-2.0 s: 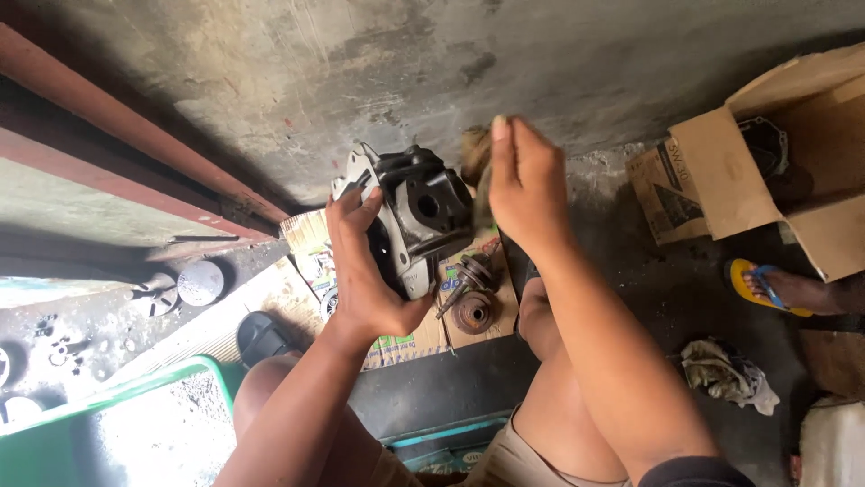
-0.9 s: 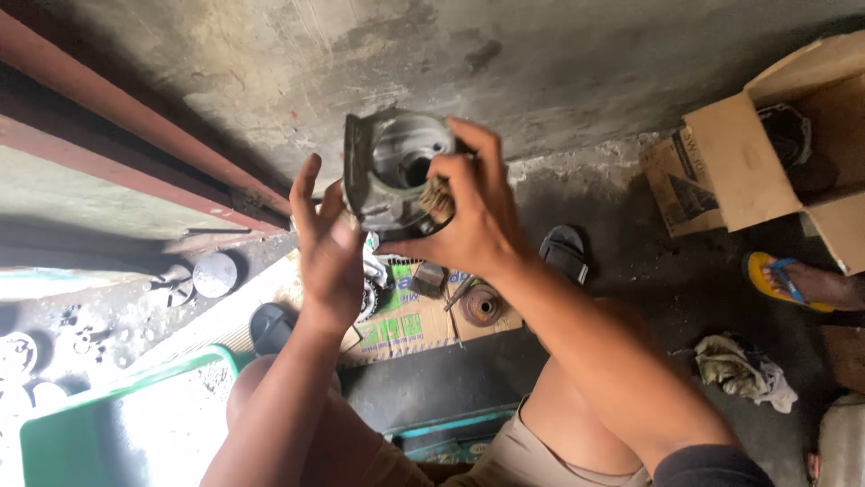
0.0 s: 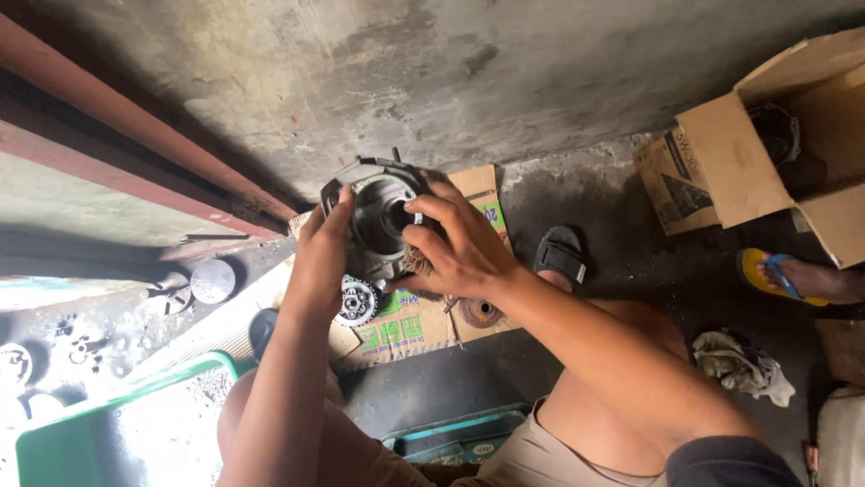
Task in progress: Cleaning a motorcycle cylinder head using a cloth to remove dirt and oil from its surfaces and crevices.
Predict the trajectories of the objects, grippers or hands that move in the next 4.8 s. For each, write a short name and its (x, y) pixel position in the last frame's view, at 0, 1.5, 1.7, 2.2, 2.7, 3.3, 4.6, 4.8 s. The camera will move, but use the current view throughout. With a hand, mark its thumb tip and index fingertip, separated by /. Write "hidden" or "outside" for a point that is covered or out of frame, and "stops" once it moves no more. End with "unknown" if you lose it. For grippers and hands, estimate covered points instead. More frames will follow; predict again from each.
metal motorcycle cylinder head: (383, 219) (382, 217) (378, 217) (382, 217) (387, 221) (370, 209) (375, 206) (373, 202)
small dirty brown cloth: (416, 257) (418, 258) (418, 259) (420, 257) (472, 179) (384, 234) (417, 188) (388, 205)
left hand: (360, 184)/(345, 188) (350, 184)/(343, 212) (347, 185)/(353, 215) (347, 200)/(335, 197) (340, 215)/(336, 216) (324, 214)/(302, 229) (326, 198)/(314, 214) (328, 206)/(331, 207)
right hand: (382, 285)/(409, 240) (384, 266)/(412, 238) (382, 267)/(409, 238) (387, 277)/(418, 238) (446, 181)/(476, 152) (391, 242)/(382, 246) (420, 198)/(411, 181) (392, 220)/(379, 207)

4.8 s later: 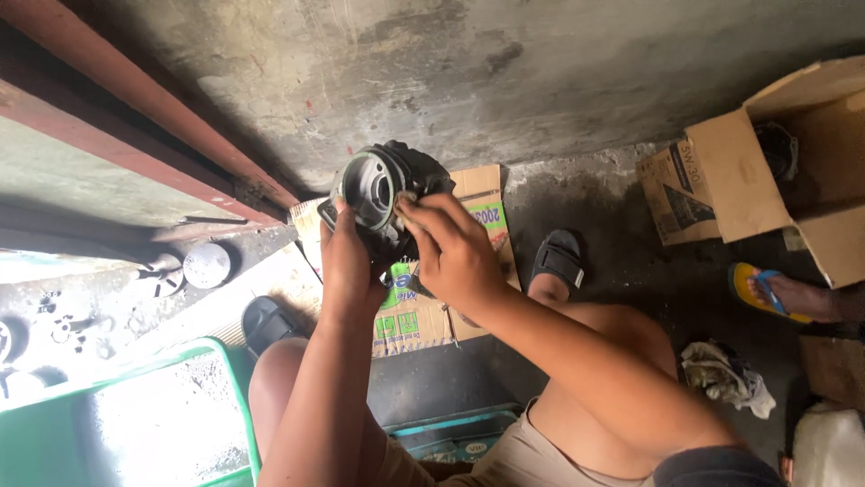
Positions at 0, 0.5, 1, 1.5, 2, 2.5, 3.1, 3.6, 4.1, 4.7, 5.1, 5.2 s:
small dirty brown cloth: (407, 203) (405, 210) (412, 190) (415, 187) (402, 219) (394, 230) (402, 206) (466, 178) (403, 212) (403, 189) (495, 151) (474, 157)
left hand: (343, 201)/(343, 201) (343, 199)/(325, 205) (343, 198)/(326, 208) (334, 190)/(341, 187) (327, 192)/(338, 187) (326, 191)/(345, 192) (335, 200)/(347, 200) (327, 190)/(348, 191) (331, 189)/(364, 191) (331, 182)/(369, 185) stops
right hand: (410, 218)/(397, 204) (410, 227)/(397, 221) (416, 213)/(405, 195) (417, 216)/(406, 193) (419, 233)/(400, 221) (410, 238)/(395, 222) (415, 223)/(412, 203) (480, 174)/(477, 147) (413, 242)/(393, 238) (409, 222)/(386, 210) (500, 162)/(499, 146) (483, 167)/(475, 157)

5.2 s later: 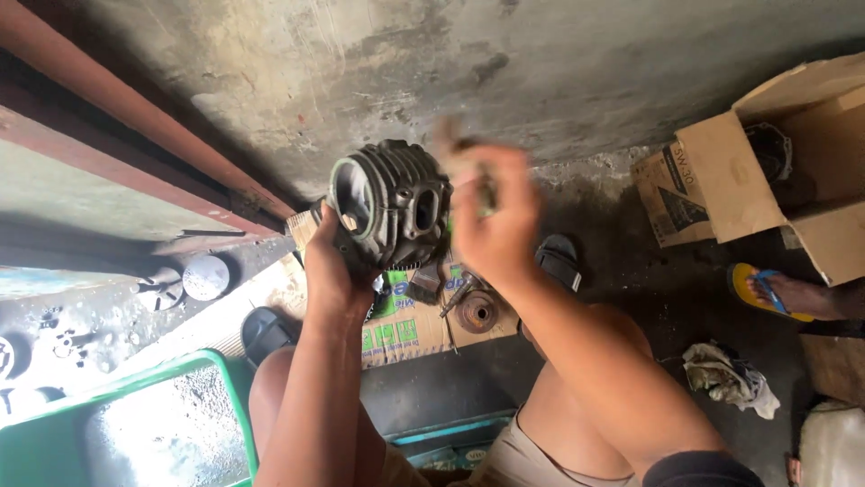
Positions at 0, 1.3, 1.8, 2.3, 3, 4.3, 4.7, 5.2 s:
metal motorcycle cylinder head: (391, 206) (395, 215) (400, 216) (407, 213) (414, 217) (410, 197) (401, 205) (399, 205)
small dirty brown cloth: (462, 160) (418, 185) (428, 185) (467, 153) (483, 164) (449, 215) (433, 225) (445, 185)
left hand: (326, 185)/(361, 191) (351, 195)/(369, 201) (361, 193)/(361, 200) (358, 191)/(377, 194) (354, 199)/(343, 191) (372, 198)/(386, 195) (346, 204)/(365, 227) (377, 210)/(379, 225)
right hand: (471, 169)/(463, 159) (427, 183)/(438, 190) (430, 186)/(425, 159) (481, 138)/(467, 157) (417, 200)/(454, 180) (393, 253)/(451, 182) (415, 242)/(429, 202) (446, 198)/(452, 200)

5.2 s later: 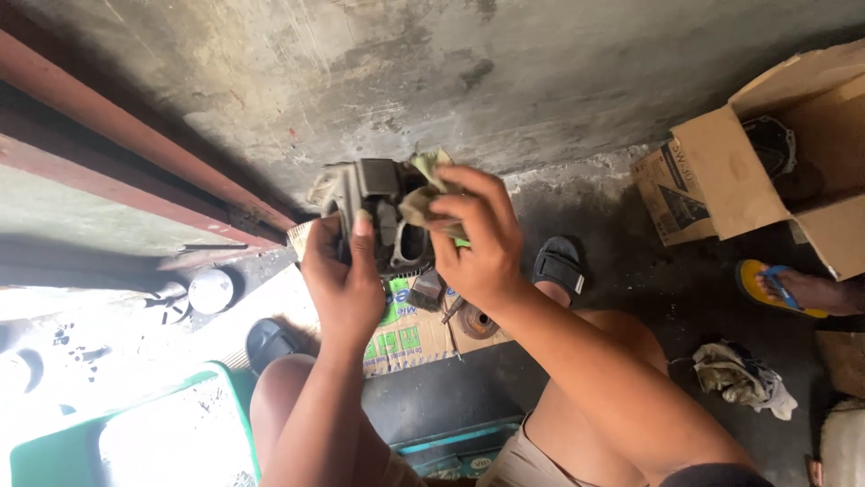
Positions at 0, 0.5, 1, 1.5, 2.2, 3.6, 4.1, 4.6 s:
metal motorcycle cylinder head: (384, 214) (380, 215) (388, 222) (399, 237) (417, 240) (424, 227) (435, 222) (390, 218)
small dirty brown cloth: (426, 192) (403, 224) (417, 182) (402, 211) (439, 209) (453, 192) (463, 181) (421, 208)
left hand: (361, 220)/(365, 235) (377, 221)/(372, 224) (395, 227)/(381, 230) (419, 235)/(398, 236) (422, 241)/(402, 245) (465, 299)/(378, 186) (478, 256)/(410, 176) (435, 234)/(342, 187)
right hand: (427, 205)/(432, 206) (406, 222)/(392, 206) (413, 217)/(398, 200) (423, 216)/(408, 217) (439, 193)/(430, 205) (451, 200)/(478, 211) (466, 184)/(489, 204) (429, 229)/(431, 220)

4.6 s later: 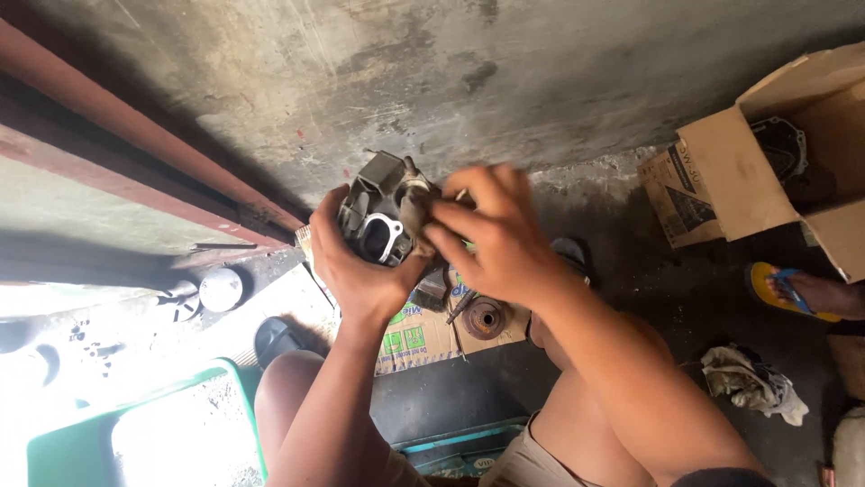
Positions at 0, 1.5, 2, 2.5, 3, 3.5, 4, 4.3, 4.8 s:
metal motorcycle cylinder head: (391, 216) (412, 227) (418, 250) (399, 245) (381, 234) (367, 227) (379, 227) (386, 227) (398, 233)
small dirty brown cloth: (420, 207) (454, 199) (463, 230) (432, 195) (412, 196) (425, 214) (428, 194) (442, 197) (441, 189)
left hand: (435, 233)/(344, 186) (438, 262)/(377, 211) (439, 297)/(373, 208) (404, 277)/(334, 198) (375, 237)/(315, 201) (352, 219)/(303, 212) (376, 220)/(316, 215) (389, 220)/(320, 218) (378, 200)/(349, 214)
right hand: (428, 227)/(430, 218) (444, 191)/(449, 187) (452, 209)/(445, 219) (433, 202)/(424, 194) (433, 215)/(401, 199) (438, 230)/(432, 221) (416, 205)/(419, 188) (419, 189)/(434, 182) (419, 183)/(435, 185)

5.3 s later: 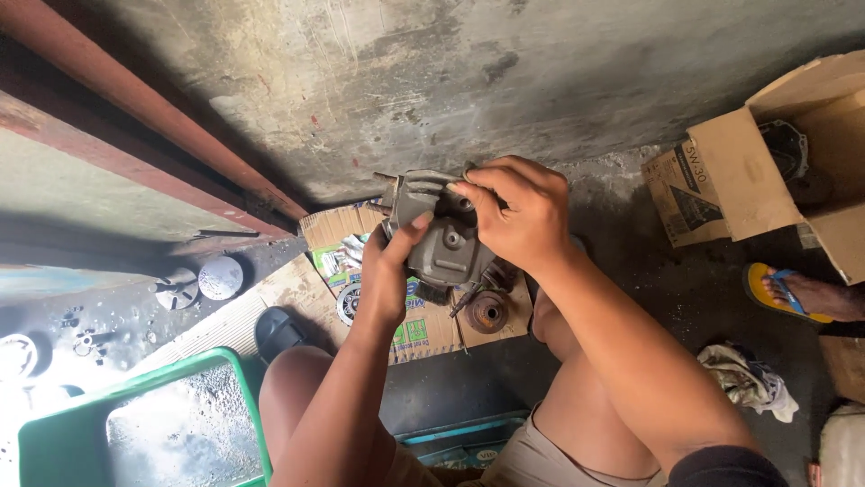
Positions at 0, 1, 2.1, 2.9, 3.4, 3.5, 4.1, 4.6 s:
metal motorcycle cylinder head: (437, 233) (416, 230) (421, 229) (441, 235) (443, 239) (442, 235) (424, 223) (430, 228)
small dirty brown cloth: (468, 179) (418, 170) (442, 176) (472, 182) (463, 188) (461, 182) (483, 173) (474, 183)
left hand: (438, 209)/(422, 210) (398, 202)/(403, 216) (408, 207)/(394, 219) (444, 220)/(416, 224) (447, 219)/(422, 229) (446, 214)/(423, 228) (398, 208)/(407, 215) (426, 215)/(402, 219)
right hand: (458, 175)/(470, 179) (433, 214)/(428, 198) (467, 179)/(457, 166) (462, 182)/(462, 181) (461, 198)/(459, 186) (461, 189)/(461, 182) (472, 190)/(475, 189) (464, 191)/(470, 193)

